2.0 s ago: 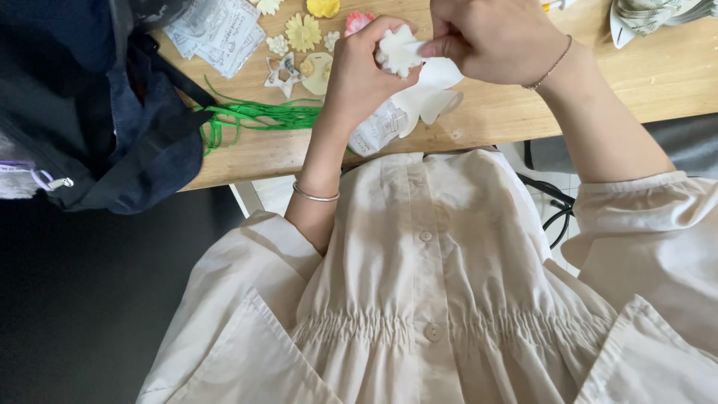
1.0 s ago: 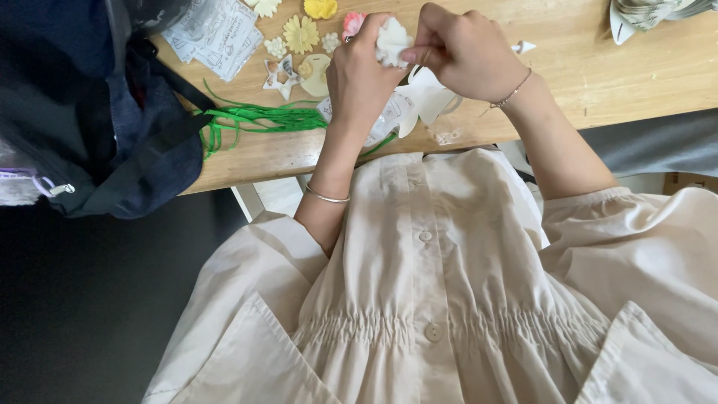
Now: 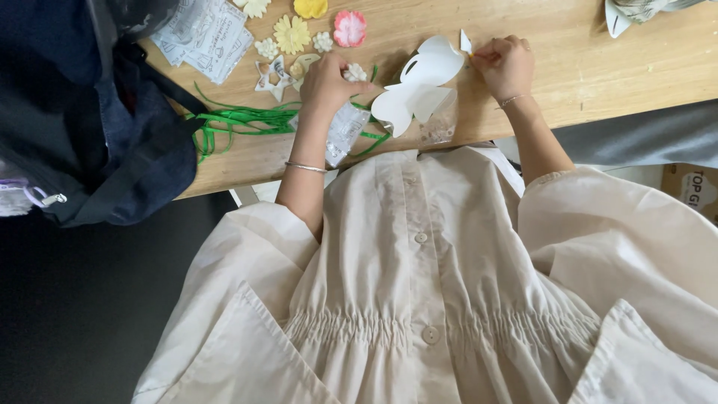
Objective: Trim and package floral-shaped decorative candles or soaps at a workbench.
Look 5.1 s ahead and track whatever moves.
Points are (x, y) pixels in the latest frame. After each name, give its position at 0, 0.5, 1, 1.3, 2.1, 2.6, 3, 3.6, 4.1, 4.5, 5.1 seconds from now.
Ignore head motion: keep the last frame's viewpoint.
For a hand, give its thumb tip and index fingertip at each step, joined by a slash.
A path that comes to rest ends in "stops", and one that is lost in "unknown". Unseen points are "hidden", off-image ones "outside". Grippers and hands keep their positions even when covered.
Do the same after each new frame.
white flower-shaped candle: (356, 74) (364, 73) (358, 78) (349, 80) (343, 78) (353, 66) (353, 63) (344, 40) (353, 43) (354, 38) (358, 44)
small printed plastic bag: (341, 129) (341, 129) (341, 129) (341, 129) (341, 129) (341, 129) (341, 129) (306, 146) (313, 143) (315, 143) (318, 139)
left hand: (375, 91)/(346, 69) (371, 84)/(348, 55) (368, 90)/(342, 58) (343, 82)/(319, 77) (301, 118)/(296, 68) (306, 107)/(294, 83) (315, 103)/(306, 89) (357, 74)/(326, 18) (366, 75)/(323, 12) (353, 63)/(338, 31) (372, 68)/(335, 30)
right hand: (476, 56)/(483, 52) (494, 34)/(493, 33) (458, 26)/(460, 21) (372, 50)/(368, 20) (352, 97)/(348, 54) (360, 82)/(360, 51) (356, 75)/(363, 49) (368, 58)/(359, 16) (372, 61)/(365, 15) (374, 61)/(370, 15) (390, 59)/(370, 14)

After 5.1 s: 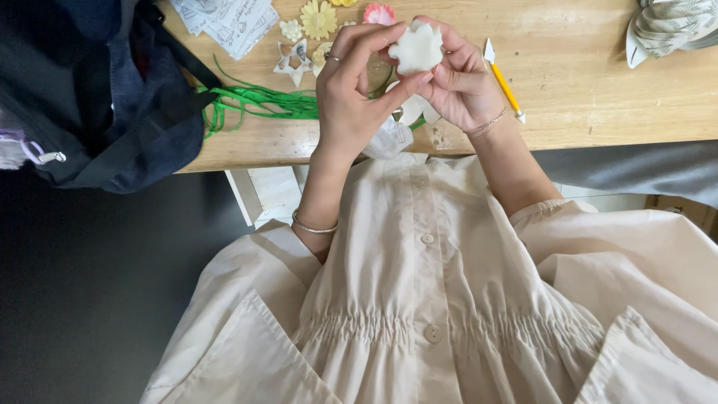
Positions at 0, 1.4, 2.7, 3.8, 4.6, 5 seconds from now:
white flower-shaped candle: (416, 48) (399, 43) outside outside stops
small printed plastic bag: (384, 137) (373, 149) (326, 146) (375, 102) (374, 115) (362, 114)
left hand: (422, 73)/(395, 32) (400, 67)/(379, 35) (324, 77)/(316, 76) (353, 78)/(335, 52) (350, 84)/(353, 95) (323, 78)/(332, 84)
right hand: (435, 67)/(421, 20) (404, 76)/(444, 5) outside (380, 63)/(372, 65) (392, 60)/(393, 74) (385, 56)/(390, 65)

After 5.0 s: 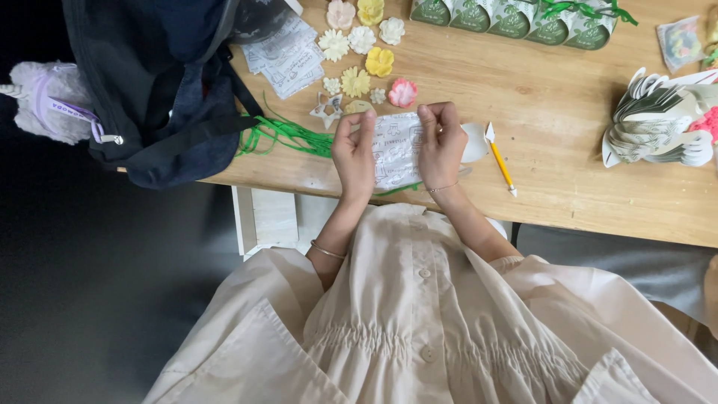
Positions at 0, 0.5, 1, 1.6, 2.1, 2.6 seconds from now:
small printed plastic bag: (396, 150) (398, 153) (404, 146) (286, 67) (292, 81) (289, 68)
left hand: (368, 115)/(373, 122) (368, 122)/(373, 135) (402, 169)/(406, 147) (287, 63)/(258, 45) (278, 61)/(249, 53) (317, 114)/(297, 102)
right hand: (423, 108)/(425, 116) (425, 112)/(429, 118) (436, 110)/(438, 117) (426, 127)/(427, 119) (495, 134)/(500, 127) (459, 201)/(441, 174)

